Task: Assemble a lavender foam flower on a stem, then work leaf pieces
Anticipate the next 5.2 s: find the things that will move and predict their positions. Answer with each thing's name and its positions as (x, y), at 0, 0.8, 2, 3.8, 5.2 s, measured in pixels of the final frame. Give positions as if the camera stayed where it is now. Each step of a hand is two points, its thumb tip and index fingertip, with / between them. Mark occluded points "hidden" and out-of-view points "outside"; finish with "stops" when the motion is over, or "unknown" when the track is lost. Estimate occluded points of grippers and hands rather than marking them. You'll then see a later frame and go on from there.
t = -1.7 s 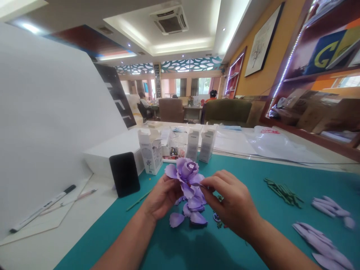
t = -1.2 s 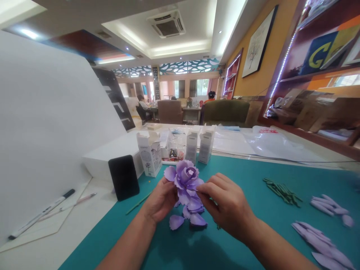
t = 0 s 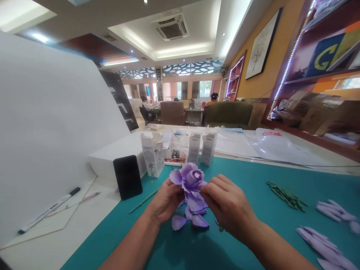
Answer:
lavender foam flower head: (190, 181) (190, 183) (193, 193) (194, 199) (210, 227)
left hand: (189, 185)/(185, 180) (190, 186)/(185, 182) (188, 187)/(187, 184) (194, 196)/(192, 189) (201, 225)/(207, 211)
right hand: (205, 190)/(202, 199) (201, 193)/(200, 200) (208, 181)/(211, 192) (197, 210)/(191, 199) (204, 199)/(196, 205)

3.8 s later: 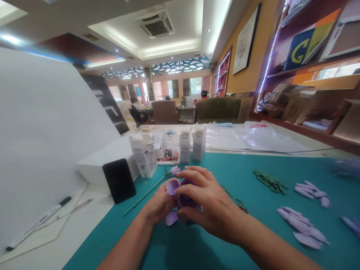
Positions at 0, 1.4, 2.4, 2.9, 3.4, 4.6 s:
lavender foam flower head: (181, 195) (197, 219) (173, 189) (171, 180) (173, 183) (186, 198)
left hand: (182, 192)/(181, 186) (189, 218)/(195, 204) (166, 180)/(173, 183) (165, 176)/(171, 174) (166, 176)/(177, 177) (181, 196)/(178, 186)
right hand: (182, 204)/(176, 195) (190, 194)/(183, 200) (192, 194)/(197, 204) (185, 197)/(185, 211) (168, 207)/(167, 225) (201, 182)/(197, 186)

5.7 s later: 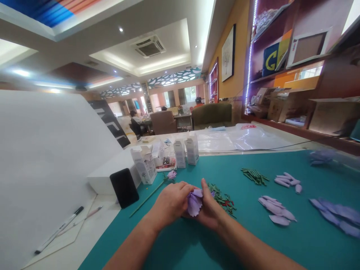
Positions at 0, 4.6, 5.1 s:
lavender foam flower head: (194, 202) (203, 189) (203, 188)
long green stem with pink bud: (152, 194) hidden (134, 189)

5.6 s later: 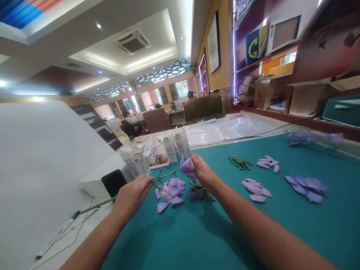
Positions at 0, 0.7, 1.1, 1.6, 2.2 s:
lavender foam flower head: (188, 167) (169, 129) (172, 113) (178, 111) (182, 118)
long green stem with pink bud: (129, 192) (150, 175) (171, 180) (198, 180) (211, 183)
left hand: (151, 183)/(154, 181) (157, 171)/(157, 177) (175, 160)/(174, 166) (196, 161)/(185, 160) (187, 156)/(187, 152)
right hand: (191, 155)/(188, 154) (183, 165)/(182, 167) (166, 195)/(169, 197) (196, 190)/(197, 200) (214, 201)/(213, 211)

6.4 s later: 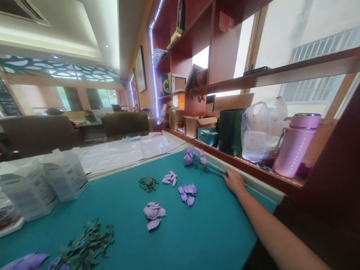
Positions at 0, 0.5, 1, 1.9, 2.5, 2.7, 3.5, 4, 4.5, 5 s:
long green stem with pink bud: (214, 167) (214, 168) (216, 170) (202, 166) stops
short green stem piece: hidden hidden hidden hidden (136, 186) (135, 188) outside outside outside outside
small green leaf piece: hidden hidden hidden hidden hidden hidden hidden (108, 241) (111, 242) (54, 268)
right hand: (224, 175)/(224, 176) (225, 174)/(225, 175) (227, 178)/(229, 184) (190, 180)/(195, 187) (136, 192)/(140, 190) (135, 192)/(138, 191) outside (111, 237)/(114, 240) (117, 236)/(116, 241) (61, 265)/(58, 268)

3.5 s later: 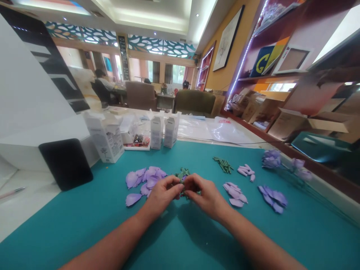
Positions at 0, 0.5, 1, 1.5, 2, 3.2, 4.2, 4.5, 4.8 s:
small green leaf piece: hidden (201, 186) (202, 188) (188, 183) (190, 186) (188, 190) stops
left hand: (185, 186)/(182, 188) (182, 182)/(179, 184) (185, 188)/(184, 187) (184, 190)/(185, 191) (185, 194)/(187, 196) (185, 195)/(189, 197) (188, 193)/(190, 196) (189, 194)/(189, 200) (189, 194)/(188, 201)
right hand: (187, 191)/(185, 188) (204, 185)/(204, 188) (206, 187)/(204, 189) (192, 184)/(188, 184) (190, 185)/(192, 189) (188, 188)/(191, 193) (189, 183)/(188, 190) (187, 187)/(190, 193) (189, 188)/(191, 194)

